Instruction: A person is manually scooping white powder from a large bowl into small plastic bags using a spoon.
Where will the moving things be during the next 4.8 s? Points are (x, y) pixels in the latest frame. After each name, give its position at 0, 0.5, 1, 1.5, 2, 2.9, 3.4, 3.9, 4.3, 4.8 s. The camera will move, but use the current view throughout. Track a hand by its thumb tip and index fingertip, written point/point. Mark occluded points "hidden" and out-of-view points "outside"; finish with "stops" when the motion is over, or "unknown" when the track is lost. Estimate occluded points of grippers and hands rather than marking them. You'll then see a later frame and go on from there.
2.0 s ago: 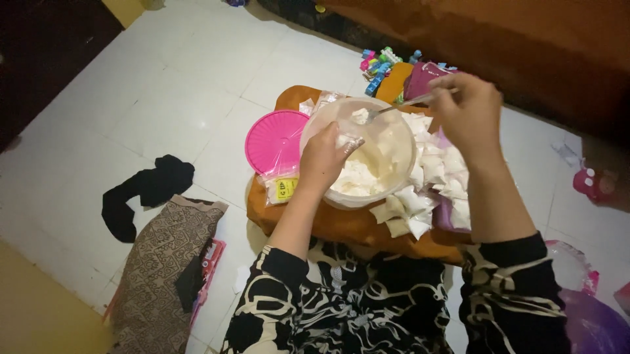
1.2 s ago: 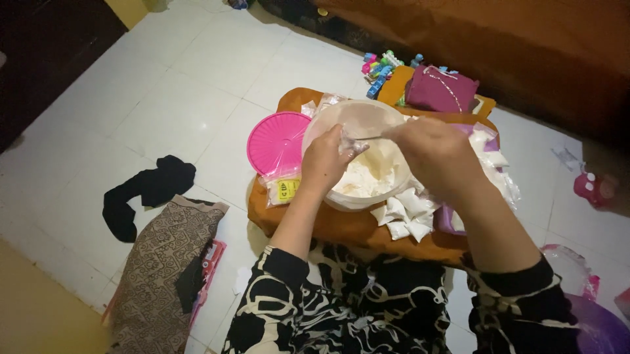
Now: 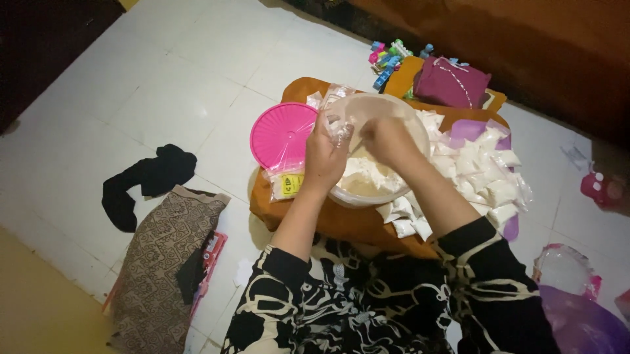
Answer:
metal spoon: (358, 147) (416, 105) (406, 113) (384, 133) (374, 141) (423, 107) (396, 123) (406, 125) (384, 158) (381, 176)
small clear plastic bag: (338, 130) (352, 138) (359, 138) (357, 136) (349, 133) (357, 139) (359, 140) (355, 134) stops
left hand: (353, 124)/(343, 118) (365, 136)/(347, 127) (372, 144)/(352, 130) (366, 142)/(354, 130) (365, 132)/(351, 125) (371, 141)/(351, 131) (371, 143)/(353, 131) (358, 141)/(353, 126) (364, 135)/(349, 125) (365, 135)/(347, 124)
right hand: (367, 144)/(364, 137) (464, 96)/(453, 89) (452, 103)/(438, 92) (410, 141)/(395, 145) (389, 131)/(386, 132) (474, 97)/(461, 89) (432, 113)/(417, 115) (450, 138)/(426, 133) (398, 142)/(397, 143) (389, 157)/(390, 160)

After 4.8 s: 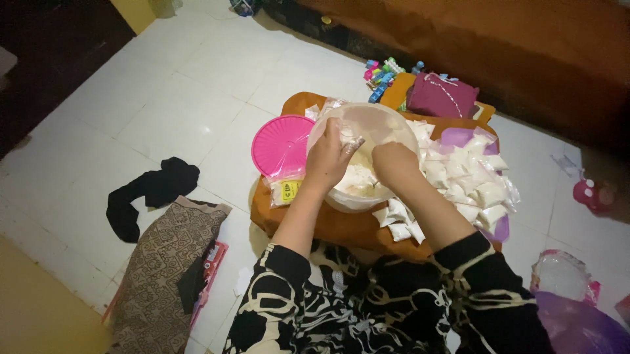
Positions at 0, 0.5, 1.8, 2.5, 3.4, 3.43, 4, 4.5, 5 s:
small clear plastic bag: (348, 138) (354, 139) (360, 148) (360, 151) (361, 154) (361, 154) (359, 156) (356, 150) (445, 133)
left hand: (360, 141)/(342, 131) (358, 149)/(345, 130) (354, 140)/(353, 140) (357, 142)/(355, 143) (358, 143)/(355, 145) (358, 144)/(356, 146) (356, 150)/(354, 149) (350, 143)/(347, 144) (388, 166)/(391, 153)
right hand: (384, 163)/(384, 166) (362, 137)/(365, 136) (373, 141)/(378, 141) (371, 140)/(376, 140) (371, 145)/(373, 145) (371, 145)/(372, 145) (368, 149)/(370, 147) (371, 143)/(376, 143) (465, 134)/(464, 136)

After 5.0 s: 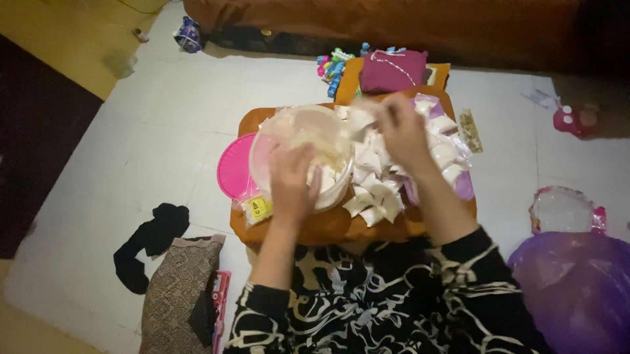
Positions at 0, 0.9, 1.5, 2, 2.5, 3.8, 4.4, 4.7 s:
small clear plastic bag: hidden hidden hidden hidden hidden (306, 123) (287, 145) (287, 139)
pack of plastic bags with yellow label: (258, 207) (258, 207) (256, 210) (242, 217) (237, 230) (248, 205) (236, 211) (236, 211)
left hand: (317, 164)/(314, 151) (349, 185)/(349, 179) (239, 216)/(229, 200) (223, 230)/(222, 227) (227, 237)/(227, 232) (241, 195)/(241, 188) (281, 147)/(284, 146) (279, 146)/(282, 146)
right hand: (378, 111)/(379, 114) (352, 145)/(355, 136) (305, 178)/(310, 175) (297, 179)/(295, 176) (245, 223)/(245, 218) (316, 132)/(319, 136) (301, 145)/(298, 133) (298, 145)/(297, 132)

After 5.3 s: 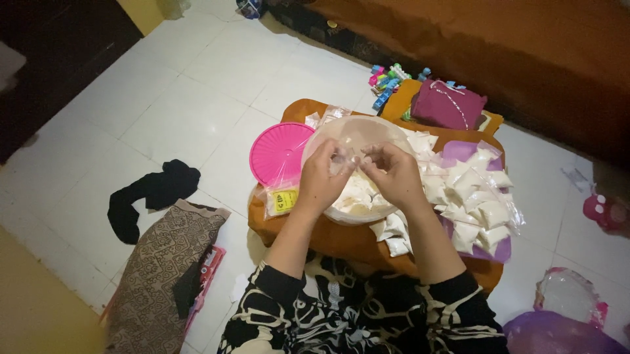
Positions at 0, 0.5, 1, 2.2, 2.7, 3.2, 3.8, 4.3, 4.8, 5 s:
metal spoon: hidden hidden hidden hidden hidden hidden hidden (382, 193) (368, 150) (361, 148)
small clear plastic bag: (351, 159) (353, 163) (358, 159) (363, 159) (358, 166) (358, 166) (357, 164) (338, 152) stops
left hand: (359, 161)/(344, 157) (353, 165)/(352, 166) (352, 161)/(350, 160) (358, 181)/(362, 139) (362, 181)/(360, 152) (360, 179)/(352, 152) (361, 176)/(353, 155) (356, 155)/(337, 143) (356, 151)/(336, 142) (357, 154)/(340, 144)
right hand: (364, 164)/(366, 151) (363, 166)/(374, 154) (374, 161)/(363, 163) (373, 161)/(367, 167) (372, 166)/(360, 169) (373, 160)/(365, 170) (368, 164)/(360, 160) (393, 187)/(394, 177) (386, 143)/(386, 148) (374, 140)/(370, 143)

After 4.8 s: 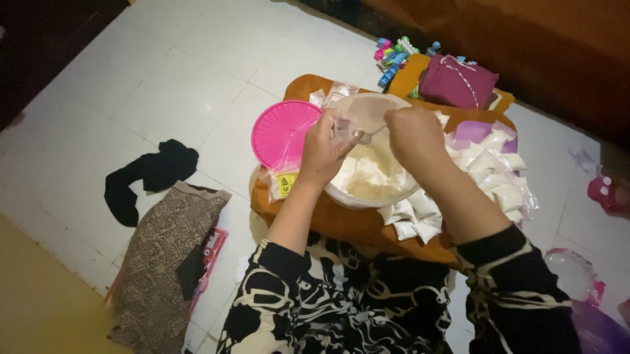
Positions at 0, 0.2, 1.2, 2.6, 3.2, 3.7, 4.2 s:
metal spoon: (377, 131) (369, 129) (432, 111) (395, 131) (370, 120) (377, 126) (403, 121)
small clear plastic bag: (344, 132) (349, 132) (361, 142) (347, 128) stops
left hand: (367, 131)/(345, 121) (369, 134)/(350, 123) (374, 151)/(353, 134) (362, 124)/(348, 113) (365, 126)/(349, 117) (367, 130)/(349, 118) (367, 130)/(349, 118)
right hand: (396, 123)/(395, 128) (382, 120)/(378, 123) (491, 99)/(487, 92) (414, 119)/(409, 125) (376, 119)/(372, 117) (394, 124)/(390, 116) (438, 110)/(433, 101)

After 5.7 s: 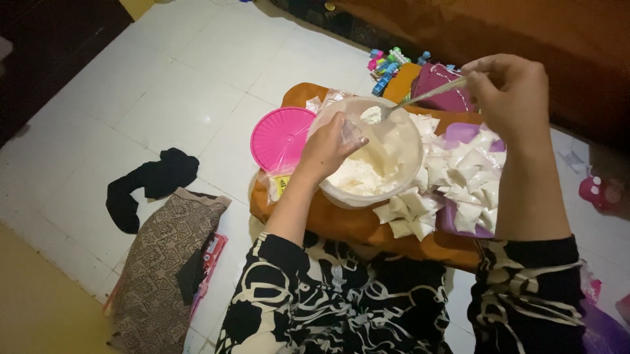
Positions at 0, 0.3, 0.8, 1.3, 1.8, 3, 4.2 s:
metal spoon: (418, 98) (390, 111) (412, 87) (361, 142) (361, 133) (429, 113) (378, 127)
small clear plastic bag: (351, 135) (352, 132) (340, 127) (337, 123) (338, 126) (349, 134) (351, 135)
left hand: (365, 141)/(347, 128) (366, 141)/(348, 126) (353, 126)/(342, 115) (352, 122)/(342, 117) (353, 123)/(340, 116) (364, 140)/(346, 125) (362, 141)/(350, 129)
right hand: (476, 80)/(469, 70) (431, 92)/(425, 85) (461, 79)/(458, 84) (371, 129)/(368, 127) (373, 127)/(372, 120) (476, 100)/(474, 93) (406, 116)/(397, 120)

